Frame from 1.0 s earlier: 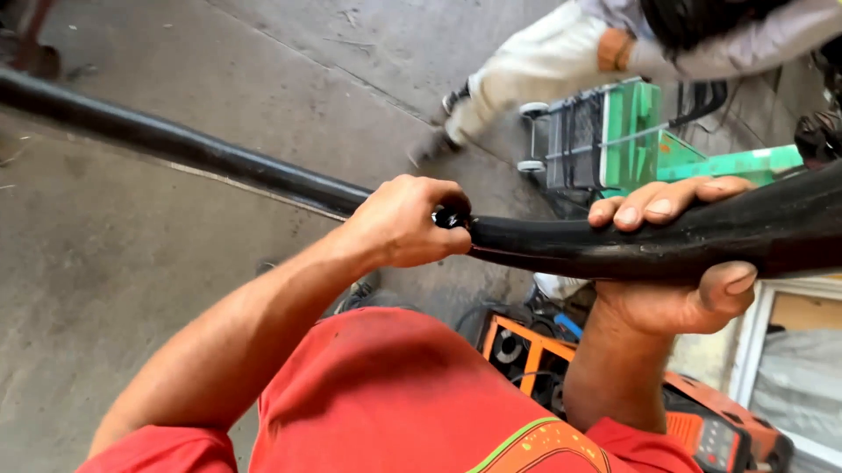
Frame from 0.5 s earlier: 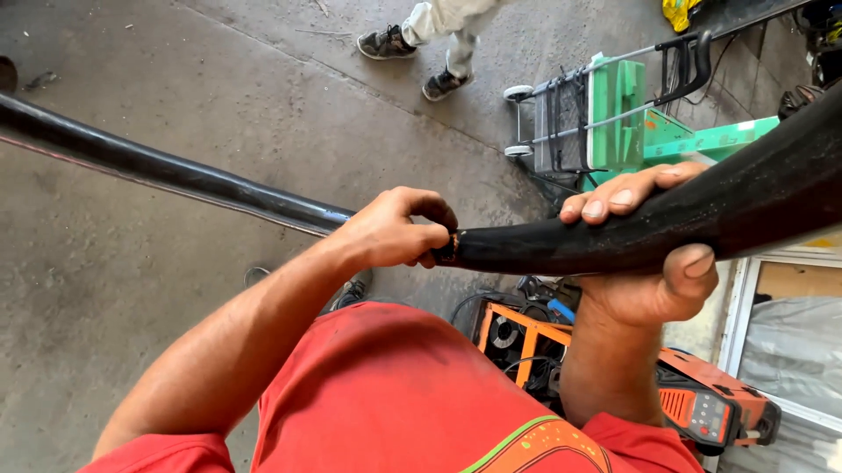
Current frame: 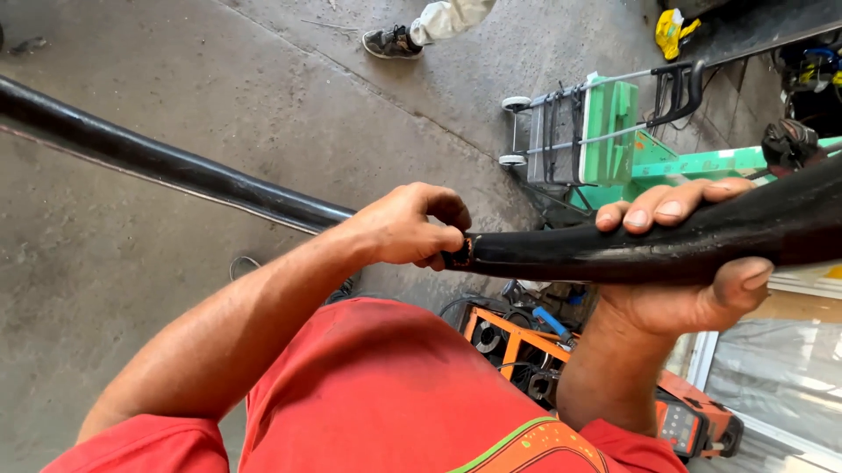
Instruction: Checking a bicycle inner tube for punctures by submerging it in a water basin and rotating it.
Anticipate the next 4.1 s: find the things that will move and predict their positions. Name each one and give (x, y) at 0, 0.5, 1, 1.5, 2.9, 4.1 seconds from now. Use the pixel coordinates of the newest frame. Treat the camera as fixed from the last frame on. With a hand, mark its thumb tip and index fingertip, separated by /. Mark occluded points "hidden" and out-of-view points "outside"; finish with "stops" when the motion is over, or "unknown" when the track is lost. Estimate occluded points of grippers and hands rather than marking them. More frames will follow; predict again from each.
black bicycle inner tube: (503, 254) (489, 263) (483, 272) (476, 274) (443, 281) (461, 267)
left hand: (451, 241)/(466, 237) (446, 257)/(457, 245) (447, 283)/(449, 262) (435, 288)/(430, 265) (433, 216)/(432, 225) (386, 285)/(375, 246)
right hand: (751, 268)/(710, 195) (759, 283)/(715, 206) (786, 290)/(731, 212) (768, 298)/(714, 221) (708, 281)/(659, 213) (780, 239)/(717, 188)

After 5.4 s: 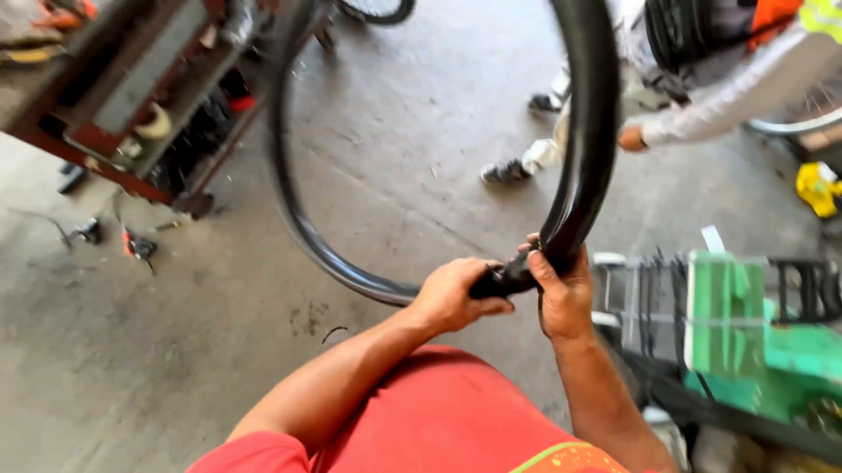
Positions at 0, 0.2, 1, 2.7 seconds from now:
black bicycle inner tube: (524, 271) (528, 265) (502, 67) outside
left hand: (506, 312)/(501, 267) (483, 269)/(478, 228) (451, 69)/(464, 44) (415, 134)/(407, 140)
right hand: (532, 253)/(547, 235) (537, 210)/(559, 190) (583, 33)/(570, 55) outside

